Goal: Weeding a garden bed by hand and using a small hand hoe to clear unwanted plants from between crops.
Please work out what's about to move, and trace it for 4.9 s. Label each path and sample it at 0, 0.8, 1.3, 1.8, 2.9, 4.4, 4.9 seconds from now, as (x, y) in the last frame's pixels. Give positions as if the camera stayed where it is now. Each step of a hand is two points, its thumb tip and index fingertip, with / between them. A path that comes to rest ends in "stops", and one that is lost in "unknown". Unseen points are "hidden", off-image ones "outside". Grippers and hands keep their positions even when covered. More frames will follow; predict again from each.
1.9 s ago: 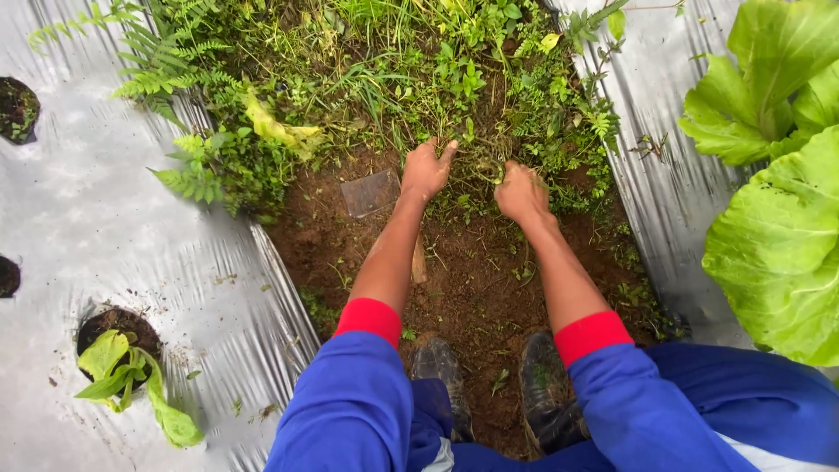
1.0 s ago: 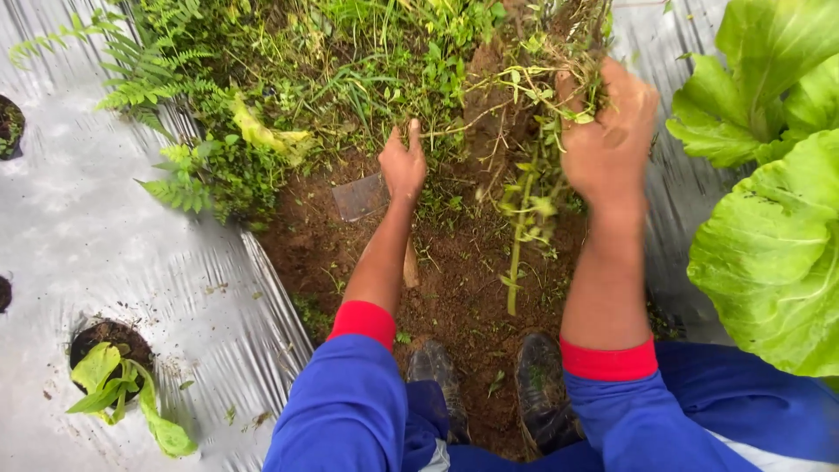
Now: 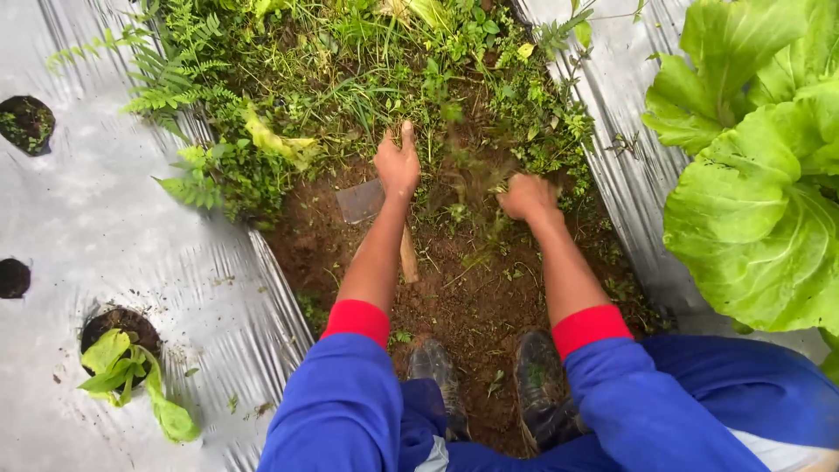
long-stemmed weed clump: (488, 197) (488, 257) hidden hidden hidden hidden hidden
left hand: (408, 122)/(392, 132) (418, 126)/(404, 135) (420, 124)/(405, 132) (428, 128)/(411, 135) (492, 270)/(484, 251) (451, 215)/(433, 210) (450, 218)/(433, 210)
right hand: (506, 196)/(512, 200) (503, 236)/(485, 223) (446, 232)/(440, 184) (484, 224)/(484, 193) (501, 227)/(506, 222) (529, 227)/(515, 234) (560, 195)/(538, 195)

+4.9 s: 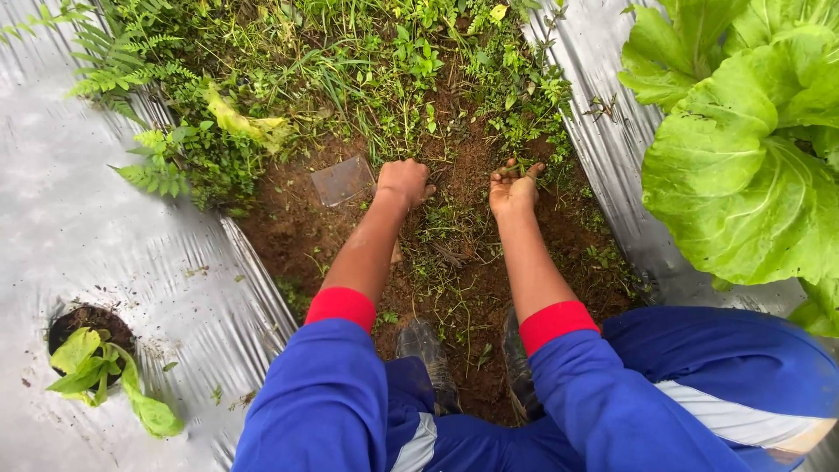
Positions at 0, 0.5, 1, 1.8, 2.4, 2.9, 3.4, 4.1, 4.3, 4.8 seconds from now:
small weed sprig: hidden hidden hidden hidden hidden hidden hidden (492, 163) (491, 162) (493, 191)
left hand: (430, 195)/(412, 189) (436, 192)/(418, 187) (427, 194)/(411, 189) (426, 201)/(412, 192) (446, 186)/(446, 166) (451, 183)/(449, 171) (432, 172)/(428, 153) (487, 164)/(482, 150) (485, 167)/(478, 155) (464, 204)/(457, 195)
right hand: (540, 165)/(518, 166) (461, 197)/(449, 208) (532, 166)/(516, 168) (482, 173)/(469, 195) (455, 214)/(453, 232) (460, 208)/(482, 195) (455, 192)/(462, 166) (486, 158)/(485, 162) (486, 164)/(485, 161) (486, 195)/(491, 197)

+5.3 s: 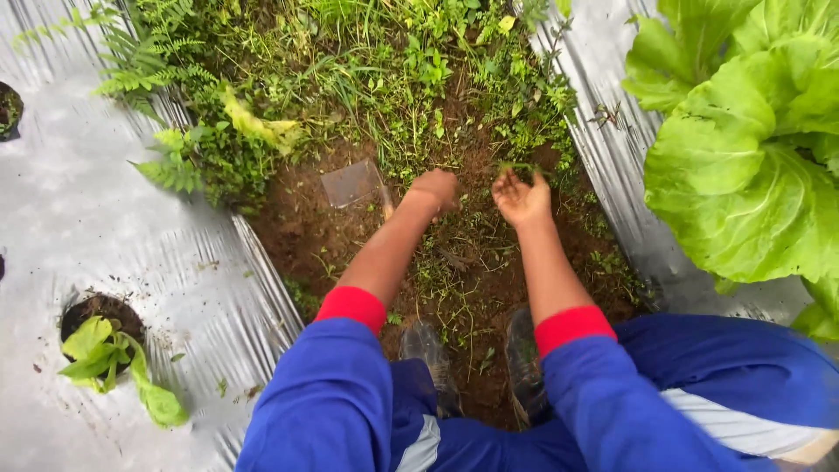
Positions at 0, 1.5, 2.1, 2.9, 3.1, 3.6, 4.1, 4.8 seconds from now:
thin grass tuft: hidden (438, 218) (428, 266) (428, 266) hidden hidden hidden hidden
small leafy weed tuft: hidden hidden hidden hidden (513, 137) (498, 167) (488, 166) (482, 192)
left hand: (453, 212)/(453, 208) (473, 195)/(464, 195) (440, 211)/(433, 205) (455, 202)/(443, 199) stops
right hand: (538, 175)/(512, 172) (491, 192)/(492, 188) (454, 243)/(449, 242) (490, 176)/(479, 181) (521, 147)/(504, 149) (509, 156)/(493, 162) (490, 159)/(481, 167) (485, 188)/(476, 198)

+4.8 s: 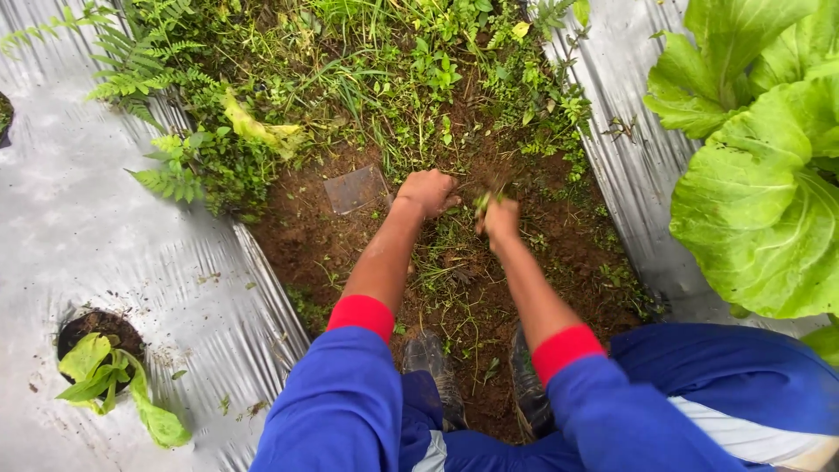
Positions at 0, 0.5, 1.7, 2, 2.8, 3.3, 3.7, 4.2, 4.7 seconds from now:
small weed clump with soil: hidden (548, 149) (561, 158) (463, 229) hidden hidden hidden hidden hidden
small fern sprig: hidden hidden (570, 106) (570, 106) (570, 106) (570, 106) (567, 99) (495, 193) (472, 224)
left hand: (456, 204)/(447, 200) (462, 203)/(448, 201) (482, 190)/(471, 193) (491, 177)/(476, 184) (464, 210)/(459, 208) (461, 199)/(455, 198) (461, 203)/(455, 201) (467, 199)/(457, 198) (464, 208)/(456, 207)
right hand: (491, 196)/(482, 205) (482, 204)/(489, 232) (566, 159)/(543, 168) (467, 239)/(462, 251) (530, 178)/(514, 183) (532, 134)/(523, 136) (566, 105)/(533, 111) (489, 194)/(484, 209) (530, 120)/(512, 137)

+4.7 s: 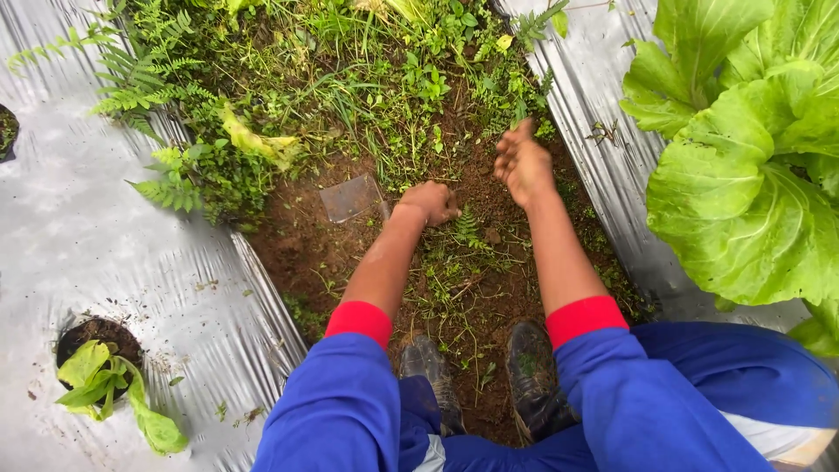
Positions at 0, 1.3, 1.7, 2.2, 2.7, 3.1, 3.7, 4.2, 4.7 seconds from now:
small green weed tuft: hidden hidden hidden hidden hidden (481, 163) (487, 146) (492, 97) (477, 151)
right hand: (520, 125)/(504, 142) (512, 134)/(500, 136) (542, 84)/(523, 98) (539, 113)/(531, 126) (510, 107)/(495, 117) (486, 146)/(475, 155) (495, 134)/(491, 141) (504, 96)/(494, 98) (482, 140)/(471, 147)

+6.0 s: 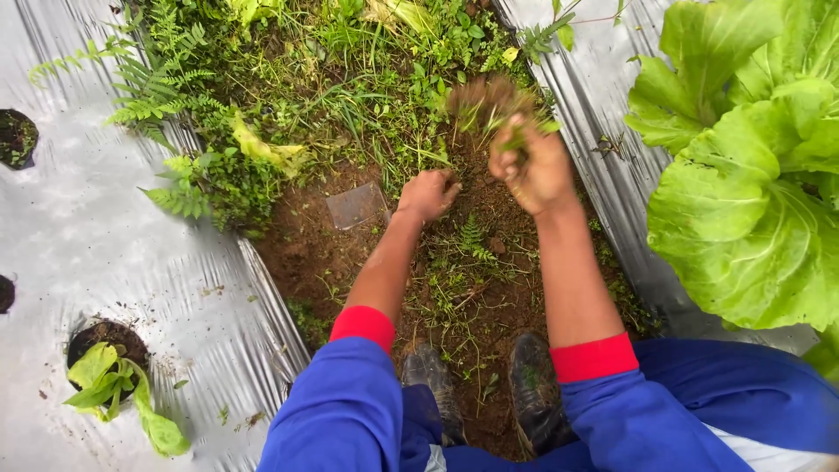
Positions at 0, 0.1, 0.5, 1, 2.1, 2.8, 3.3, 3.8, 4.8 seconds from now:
small hand hoe with wooden handle: (359, 206) (359, 206) (359, 206) (359, 206) (359, 206) (359, 206) (389, 209) (479, 157) (474, 145)
weed clump with soil-covered roots: (498, 111) (528, 72) (499, 198) (518, 76) hidden hidden hidden hidden hidden
left hand: (458, 191)/(455, 192) (456, 192)/(452, 194) (442, 210)/(434, 208) (442, 213)/(435, 212) (427, 194)/(431, 177) (390, 208)/(378, 178) (388, 183)/(378, 152) (436, 164)/(425, 156) (404, 226)/(399, 224)
right hand: (517, 121)/(504, 140) (565, 102)/(553, 126) (511, 205)/(507, 210) (583, 111)/(551, 143) (464, 196)/(483, 186) (438, 211)/(432, 208) (404, 215)/(408, 215) (494, 181)/(480, 199) (490, 173)/(478, 194)

